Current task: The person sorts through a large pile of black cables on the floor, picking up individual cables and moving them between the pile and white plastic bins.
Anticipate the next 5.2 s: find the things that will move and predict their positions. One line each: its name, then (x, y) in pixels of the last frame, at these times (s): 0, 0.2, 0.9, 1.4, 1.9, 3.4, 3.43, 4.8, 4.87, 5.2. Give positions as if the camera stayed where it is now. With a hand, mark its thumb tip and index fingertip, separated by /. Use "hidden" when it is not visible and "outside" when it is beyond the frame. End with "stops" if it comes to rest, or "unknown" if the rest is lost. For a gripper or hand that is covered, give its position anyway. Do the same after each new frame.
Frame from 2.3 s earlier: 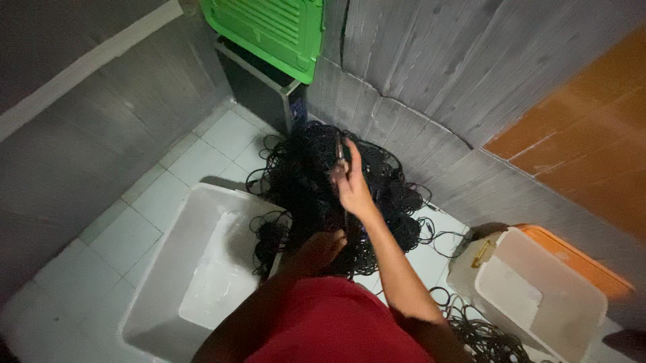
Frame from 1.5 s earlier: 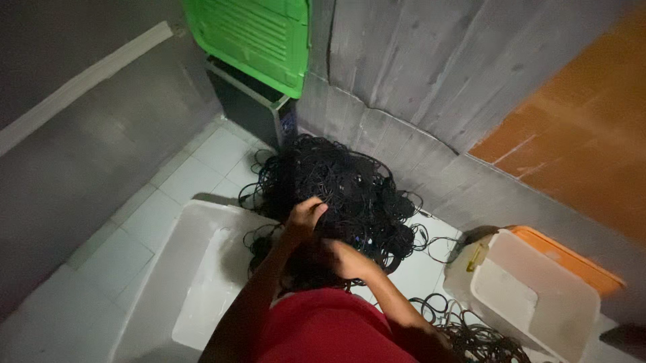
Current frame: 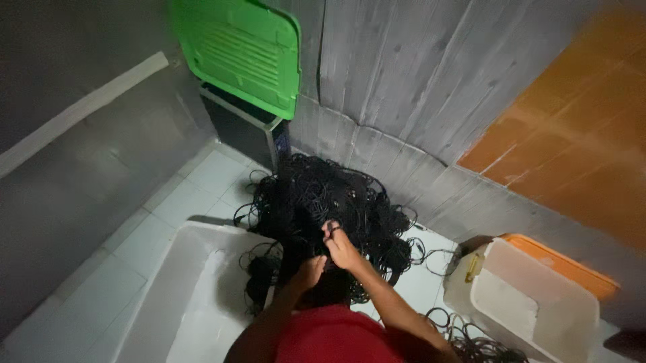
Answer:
black cable with plug: (329, 242) (321, 244) (323, 266) (317, 273) (307, 320) (305, 315) (308, 316) (309, 314) (308, 313) (301, 315)
left hand: (328, 258)/(329, 260) (318, 258)/(317, 259) (327, 257)/(327, 257) (319, 296)/(321, 296) (310, 326)/(314, 327) (306, 304)/(312, 305) (307, 304)/(312, 305) (306, 300)/(314, 301) (306, 300)/(313, 302) (296, 297)/(301, 301)
right hand: (328, 239)/(325, 230) (318, 238)/(321, 231) (321, 266)/(315, 268) (328, 261)/(311, 268) (302, 322)/(303, 304) (296, 318)/(307, 329) (301, 315)/(307, 326) (312, 300)/(311, 320) (309, 296)/(311, 313) (306, 289)/(308, 296)

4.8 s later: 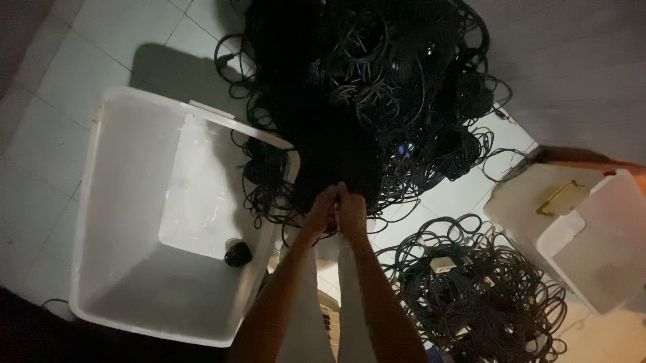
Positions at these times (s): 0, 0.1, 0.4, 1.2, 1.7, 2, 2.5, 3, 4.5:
black cable with plug: (337, 206) (337, 207) (329, 210) (286, 231) (288, 233) (281, 233) (317, 221) (328, 224) (343, 223)
small tangled black cable bundle: (265, 177) (265, 177) (265, 177) (228, 174) (225, 177) (220, 173) (254, 178) (271, 181) (271, 181)
left hand: (339, 195)/(345, 192) (339, 195)/(344, 192) (324, 185)/(328, 185) (261, 187)/(266, 191) (255, 196)/(260, 204) (248, 198)/(238, 193) (320, 184)/(313, 171) (312, 193)/(314, 179) (297, 218)/(311, 204)
right hand: (342, 187)/(337, 208) (341, 187)/(339, 203) (344, 187)/(342, 191) (261, 194)/(262, 188) (242, 193)/(244, 186) (244, 203)/(244, 197) (309, 201)/(317, 184) (347, 203)/(353, 183) (377, 214)/(375, 207)

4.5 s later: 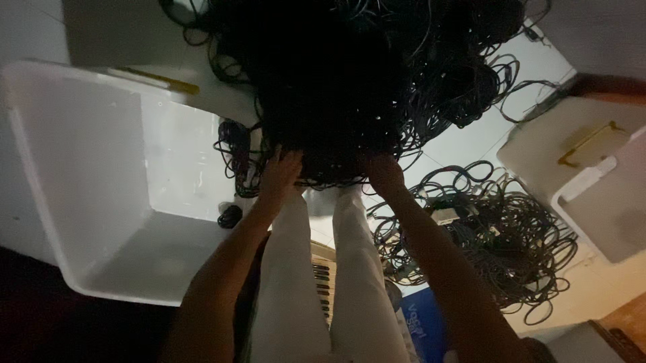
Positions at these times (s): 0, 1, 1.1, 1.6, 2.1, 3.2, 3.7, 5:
black cable with plug: (333, 179) (316, 175) (316, 172) (327, 187) (328, 182) (308, 182) (310, 181) (325, 199)
left hand: (282, 177)/(297, 161) (314, 170)/(308, 147) (313, 177)/(304, 147) (287, 146)/(277, 129) (306, 150)/(294, 136) (299, 143)/(297, 135) (299, 150)/(292, 163) (313, 166)/(322, 146)
right hand: (371, 167)/(370, 158) (311, 164)/(314, 161) (312, 164)/(314, 161) (356, 188)/(359, 202) (344, 174)/(340, 185) (312, 160)/(310, 151) (320, 174)/(315, 163) (329, 212)/(327, 190)

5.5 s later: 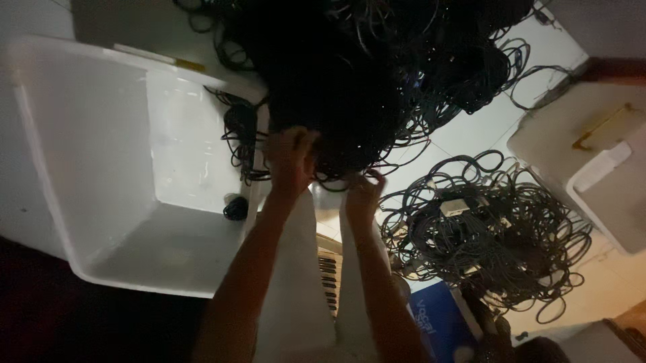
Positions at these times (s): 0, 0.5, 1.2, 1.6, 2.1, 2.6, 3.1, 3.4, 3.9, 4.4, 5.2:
black cable with plug: (341, 185) (345, 188) (361, 211) (363, 204) (354, 236) (353, 243) (345, 246) (334, 233) (327, 202) (334, 199) (326, 191)
left hand: (311, 152)/(315, 134) (337, 178)/(339, 160) (362, 170)/(356, 173) (358, 171)/(350, 174) (324, 172)/(323, 144) (319, 162)/(321, 148) (315, 165)/(314, 154) (317, 167)/(315, 158) (314, 162)/(315, 151) (306, 162)/(320, 155) (314, 165)/(317, 162)
right hand: (355, 176)/(347, 176) (373, 184)/(365, 200) (396, 237)/(398, 254) (400, 224)/(400, 247) (384, 203)/(371, 190) (381, 198)/(367, 192) (361, 196)/(356, 208) (345, 207)/(347, 196) (336, 203)/(338, 203) (345, 198)/(341, 191) (330, 198)/(331, 195)

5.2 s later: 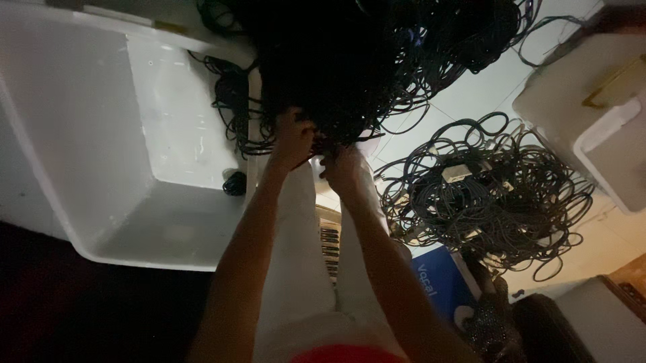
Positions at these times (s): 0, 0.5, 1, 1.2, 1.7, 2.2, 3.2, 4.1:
black cable with plug: (321, 156) (324, 160) (321, 167) (320, 167) (319, 158) (322, 151) (316, 149) (314, 206)
left hand: (308, 130)/(311, 127) (315, 137)/(318, 123) (322, 138)/(317, 125) (321, 137)/(315, 126) (321, 124)/(312, 120) (327, 135)/(315, 128) (299, 128)/(300, 140) (295, 129)/(318, 120)
right hand: (324, 161)/(325, 159) (322, 152)/(320, 153) (323, 152)/(321, 152) (321, 153)/(319, 155) (328, 149)/(324, 146) (331, 152)/(332, 141) (328, 128)/(318, 120) (340, 263)/(322, 266)

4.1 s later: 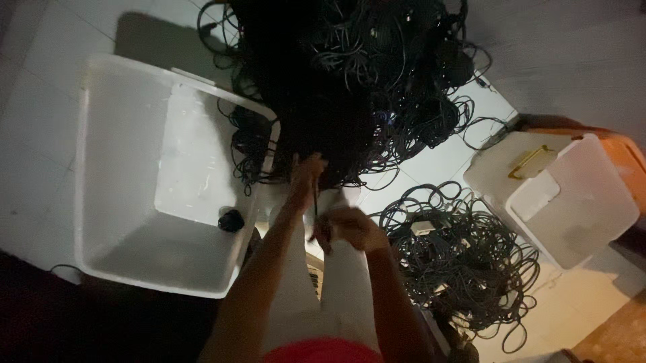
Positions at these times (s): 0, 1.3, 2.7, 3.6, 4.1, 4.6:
black cable with plug: (316, 210) (336, 257) (351, 240) (312, 223) (307, 217) (310, 216)
left hand: (304, 160)/(321, 157) (323, 251)/(326, 233) (302, 195)/(303, 188) (297, 206)/(303, 208) (286, 205)/(295, 201) (302, 203)/(303, 199)
right hand: (337, 232)/(324, 238) (344, 209)/(344, 214) (349, 187)/(349, 196) (341, 183)/(341, 179) (334, 177)/(335, 172) (323, 180)/(329, 179)

